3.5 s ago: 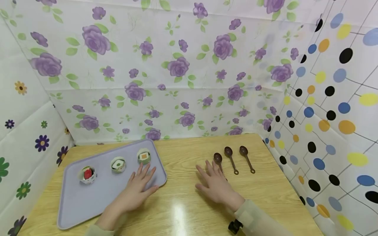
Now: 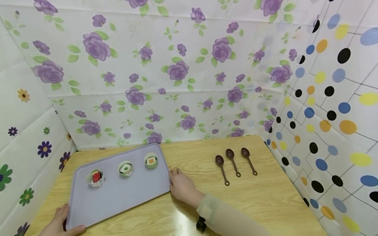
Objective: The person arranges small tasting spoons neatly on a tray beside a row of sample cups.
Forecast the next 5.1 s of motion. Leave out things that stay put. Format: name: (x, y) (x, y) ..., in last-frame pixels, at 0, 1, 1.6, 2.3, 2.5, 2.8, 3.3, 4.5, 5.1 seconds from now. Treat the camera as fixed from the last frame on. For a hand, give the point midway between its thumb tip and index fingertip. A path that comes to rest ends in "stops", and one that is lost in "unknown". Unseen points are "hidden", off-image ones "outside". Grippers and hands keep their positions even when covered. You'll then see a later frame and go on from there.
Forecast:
lavender plastic tray: (119, 186) (152, 175) (155, 174) stops
left hand: (77, 212) (111, 190) (115, 189) stops
right hand: (169, 175) (194, 178) (197, 177) (197, 176) (200, 172) (213, 165) (223, 166) (220, 169) (220, 170)

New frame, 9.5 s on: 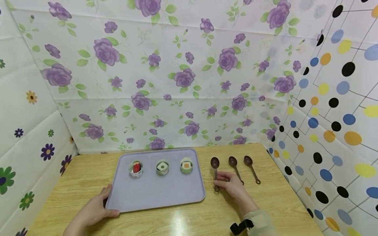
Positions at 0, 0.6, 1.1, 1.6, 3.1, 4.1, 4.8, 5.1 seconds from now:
small brown spoon: (216, 173) (203, 174) (190, 175) (171, 178) (151, 176) (150, 172) stops
right hand: (212, 175) (200, 177) (187, 177) (169, 182) (149, 179) (147, 175) stops

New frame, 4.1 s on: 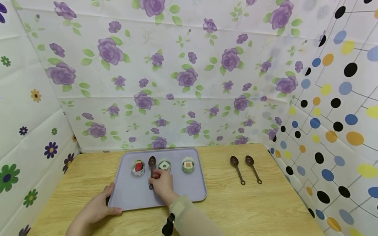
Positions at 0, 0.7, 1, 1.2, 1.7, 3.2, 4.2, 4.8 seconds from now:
right hand: (149, 174) (149, 175) (148, 175) (148, 176) (148, 177) (164, 174) (192, 171) (209, 168)

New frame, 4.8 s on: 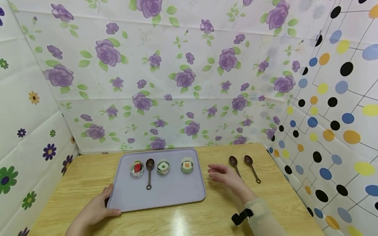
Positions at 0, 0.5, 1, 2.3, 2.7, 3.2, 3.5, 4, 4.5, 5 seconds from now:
right hand: (207, 168) (220, 166) (230, 164) (237, 169) (236, 170) (235, 171) (234, 171) (234, 173) (234, 173) (229, 171)

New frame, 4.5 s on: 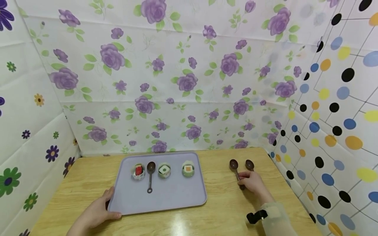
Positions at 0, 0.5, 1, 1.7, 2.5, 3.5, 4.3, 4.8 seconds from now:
small brown spoon: (237, 173) (234, 173) (222, 173) (213, 172) (204, 173) (192, 175) (181, 175) (178, 173)
right hand: (235, 177) (230, 175) (220, 176) (211, 175) (202, 176) (191, 179) (180, 179) (176, 177)

